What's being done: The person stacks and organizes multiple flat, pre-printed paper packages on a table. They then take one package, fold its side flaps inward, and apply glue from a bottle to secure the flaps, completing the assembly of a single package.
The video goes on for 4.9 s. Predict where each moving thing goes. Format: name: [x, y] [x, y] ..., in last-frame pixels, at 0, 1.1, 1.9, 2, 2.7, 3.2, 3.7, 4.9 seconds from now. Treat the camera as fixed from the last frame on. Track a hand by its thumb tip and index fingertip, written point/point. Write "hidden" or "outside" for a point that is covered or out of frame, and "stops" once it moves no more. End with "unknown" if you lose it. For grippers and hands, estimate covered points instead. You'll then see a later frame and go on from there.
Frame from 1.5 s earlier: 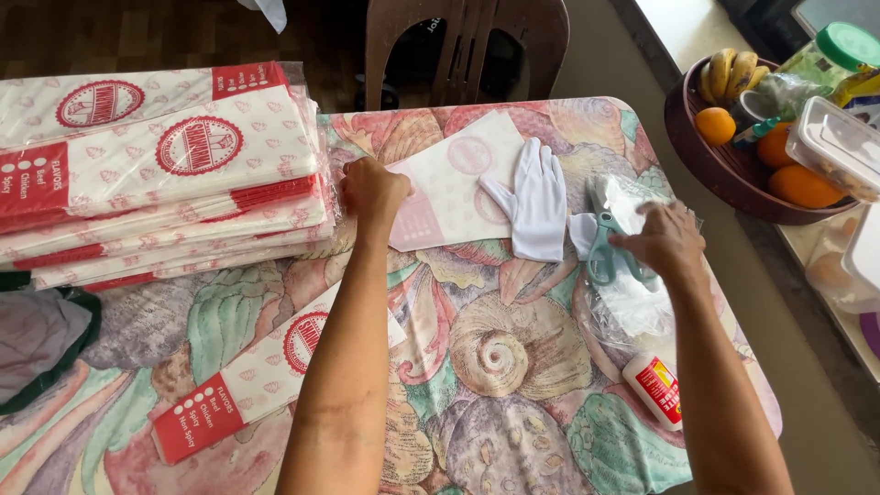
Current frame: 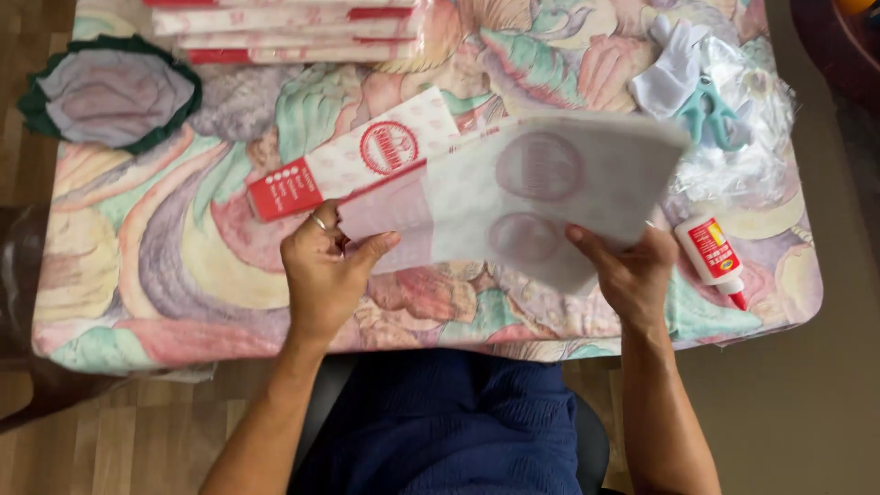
stack of flat pink-and-white printed paper packages: [506, 199] [492, 265] [494, 258] [492, 260] [513, 241] [523, 246] [527, 261] [521, 265]
left hand: [398, 234]/[370, 199] [411, 258]/[387, 242] [400, 255]/[376, 244] [397, 259]/[376, 246] [425, 253]/[404, 229] [480, 310]/[479, 300] [487, 329]/[485, 321] [487, 331]/[484, 319]
right hand: [568, 234]/[588, 231] [553, 262]/[580, 250] [564, 244]/[582, 233] [563, 238]/[583, 230] [589, 244]/[602, 235] [589, 244]/[599, 234] [589, 260]/[600, 247] [540, 332]/[543, 325]

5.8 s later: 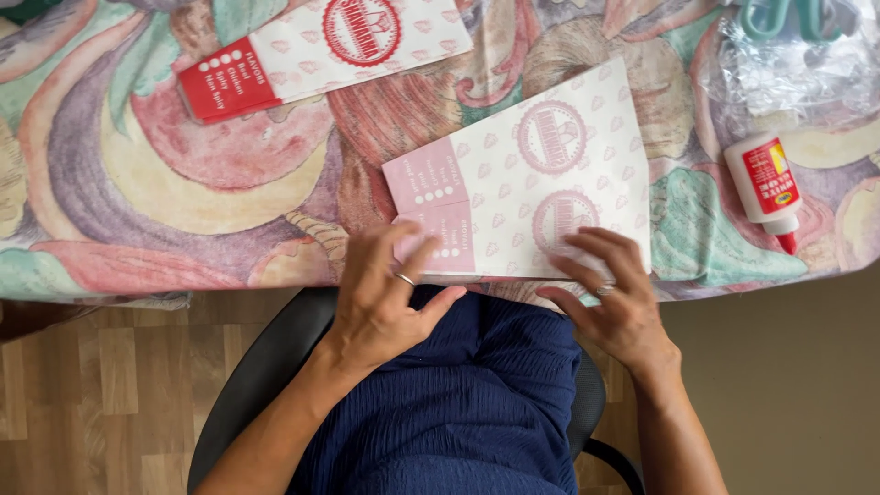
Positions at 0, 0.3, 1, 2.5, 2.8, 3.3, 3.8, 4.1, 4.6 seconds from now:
left hand: [460, 277]/[434, 236] [417, 282]/[374, 207] [422, 279]/[391, 205] [426, 279]/[410, 249] [431, 284]/[408, 249] [430, 299]/[400, 246] [229, 261]/[206, 272] [216, 265]/[214, 275] [214, 260]/[206, 276]
right hand: [547, 283]/[560, 257] [636, 229]/[656, 207] [609, 290]/[662, 209] [611, 284]/[647, 233] [611, 284]/[649, 236] unknown

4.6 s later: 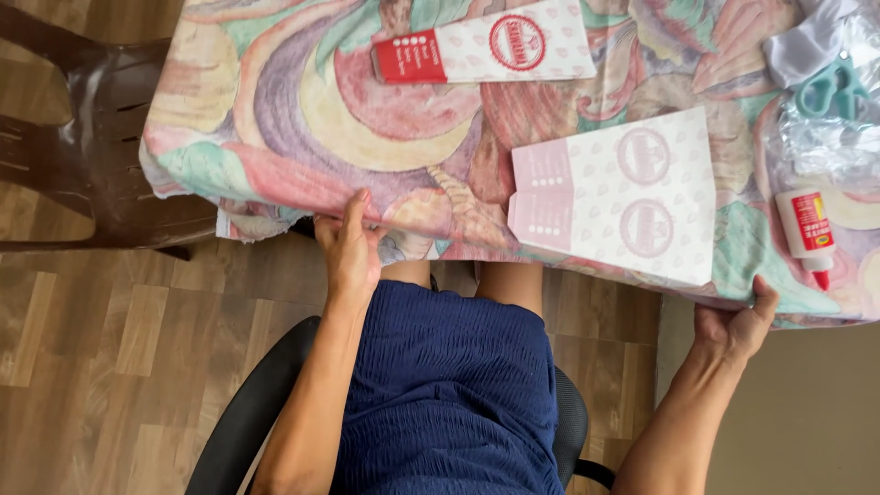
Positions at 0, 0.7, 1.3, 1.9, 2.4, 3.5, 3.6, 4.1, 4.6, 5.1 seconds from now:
left hand: [363, 190]/[340, 207] [362, 189]/[341, 210] [366, 191]/[362, 203] [360, 197]/[358, 200] [363, 196]/[361, 202] [366, 240]/[339, 218] [365, 235]/[344, 217] [365, 212]/[355, 202] [370, 257]/[346, 256] [353, 257]/[356, 254]
right hand: [756, 274]/[758, 256] [758, 268]/[762, 254] [759, 269]/[766, 256] [763, 269]/[764, 254] [789, 285]/[763, 243] [517, 349]/[525, 343] [513, 339]/[521, 335] [542, 277]/[547, 274] [748, 316]/[730, 308] [779, 279]/[776, 304]

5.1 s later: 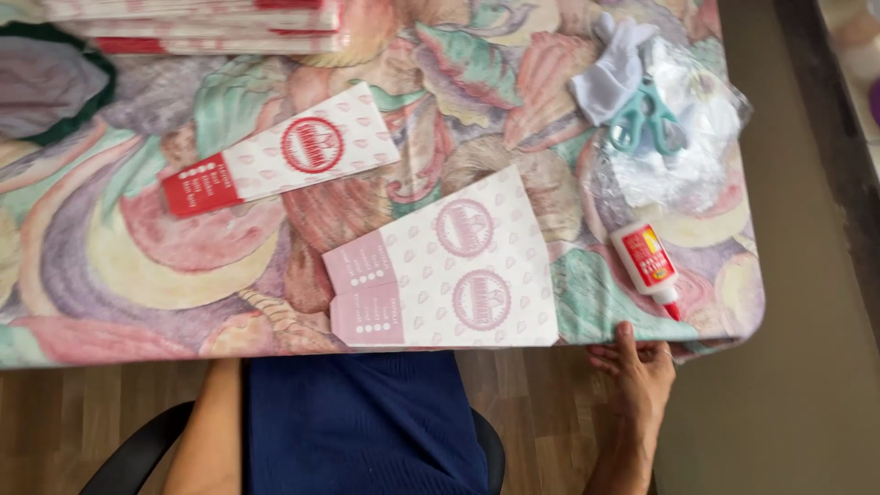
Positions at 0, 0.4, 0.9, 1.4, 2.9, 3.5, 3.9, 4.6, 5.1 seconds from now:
stack of flat pink-and-white printed paper packages: [447, 271] [447, 271] [447, 271] [447, 271] [447, 271] [454, 276] [437, 281] [438, 286] [368, 270]
left hand: [240, 361]/[247, 355] [160, 374]/[171, 363] [117, 326]/[114, 316] [106, 325]/[120, 320] [104, 338]/[129, 336] [314, 361]/[268, 303] [352, 353]/[308, 280] [358, 343]/[319, 284] [249, 307]/[246, 288]
right hand: [625, 323]/[632, 346] [634, 322]/[637, 345] [628, 317]/[630, 311] [616, 318]/[626, 311] [600, 382]/[600, 375] [555, 297]/[559, 302] [550, 301]/[563, 298] [537, 303]/[549, 297] [476, 292]/[488, 283]

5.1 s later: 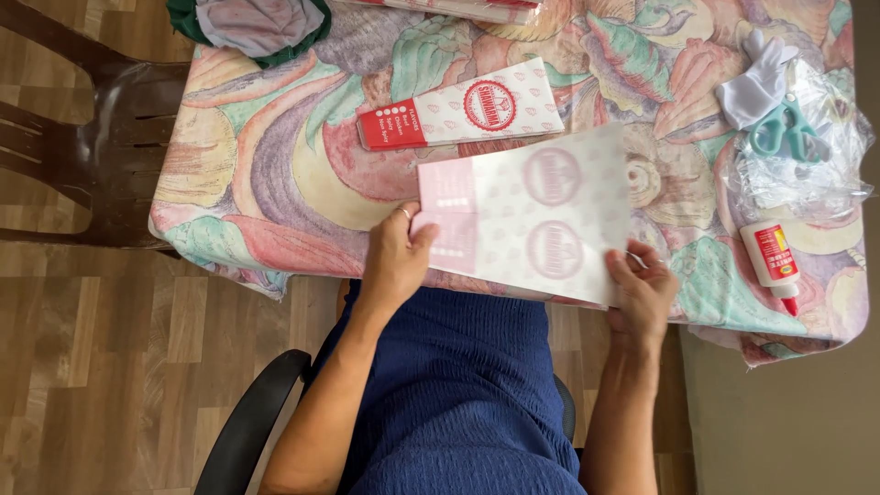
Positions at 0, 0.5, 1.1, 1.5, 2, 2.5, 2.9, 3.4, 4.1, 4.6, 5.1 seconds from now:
stack of flat pink-and-white printed paper packages: [525, 216] [499, 215] [498, 213] [497, 214] [498, 215] [500, 213] [501, 215] [504, 227] [497, 218] [514, 195] [533, 219]
folded red-and-white shawarma package: [463, 111] [463, 111] [463, 111] [463, 111] [463, 111] [463, 111] [463, 111] [463, 113] [341, 135] stops
left hand: [440, 226]/[434, 210] [413, 227]/[387, 199] [407, 270]/[391, 212] [410, 270]/[395, 193] [408, 275]/[394, 194] [408, 275]/[394, 191] [420, 251]/[396, 181] [404, 139]/[393, 149] [337, 212]/[323, 188] [364, 197]/[392, 190] [417, 255]/[411, 224]
right hand: [617, 252]/[626, 246] [587, 247]/[602, 236] [562, 295]/[604, 245] [563, 298]/[599, 245] [563, 301]/[598, 252] [577, 263]/[599, 245] [576, 264]/[597, 245] [581, 276]/[600, 259] [576, 265]/[596, 246] [613, 255]/[630, 234] [613, 273]/[629, 259]

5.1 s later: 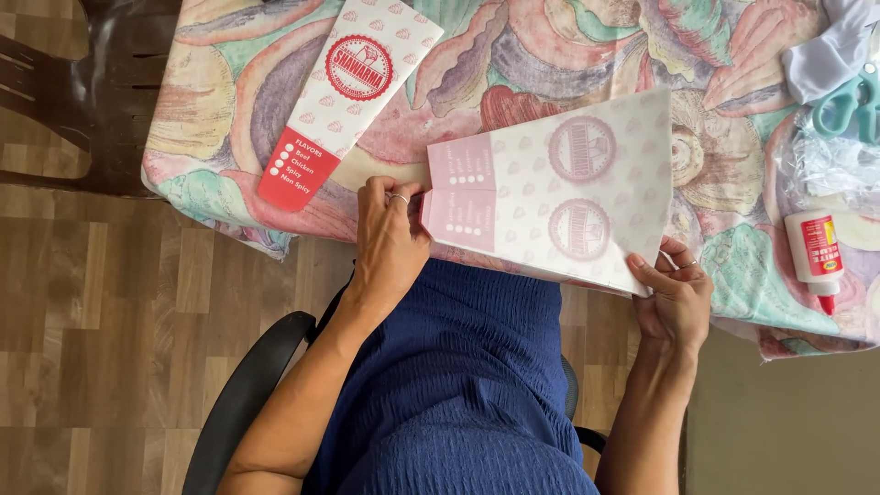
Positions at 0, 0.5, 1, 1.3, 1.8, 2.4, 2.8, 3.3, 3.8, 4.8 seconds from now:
stack of flat pink-and-white printed paper packages: [553, 191] [549, 194] [548, 197] [549, 197] [580, 168] [514, 255] [547, 219] [596, 196] [566, 218] [516, 187]
left hand: [425, 225]/[420, 190] [417, 211]/[420, 205] [458, 197]/[423, 187] [459, 198]/[436, 177] [457, 194]/[409, 133] [444, 222]/[420, 200] [430, 195]/[413, 181] [430, 197]/[425, 198] [427, 203]/[423, 196] [436, 208]/[426, 191]
right hand: [635, 256]/[655, 242] [626, 258]/[649, 242] [621, 258]/[646, 242] [619, 259]/[645, 240] [640, 246]/[680, 239] [589, 256]/[614, 245] [632, 219]/[632, 215] [597, 217]/[637, 210] [605, 226]/[650, 209] [592, 216]/[602, 205]

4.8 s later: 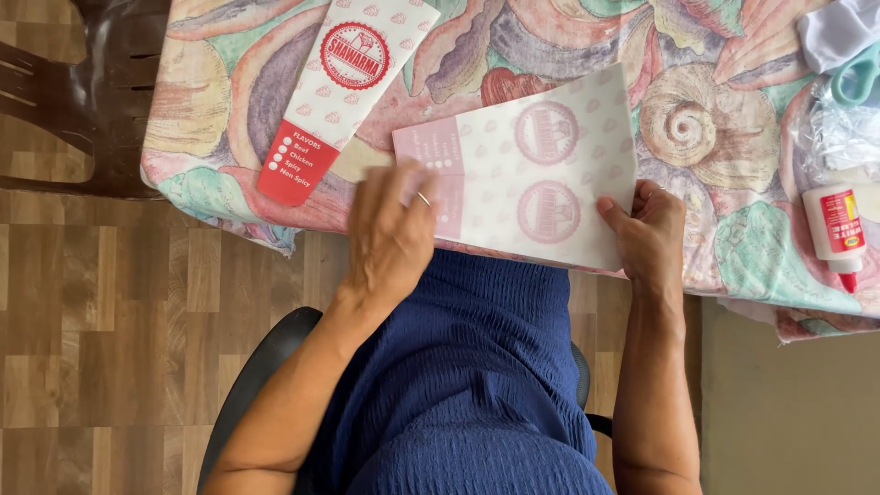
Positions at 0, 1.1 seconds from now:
left hand: [438, 198]/[427, 181] [457, 230]/[449, 228]
right hand: [599, 200]/[609, 188] [527, 248]/[530, 243]

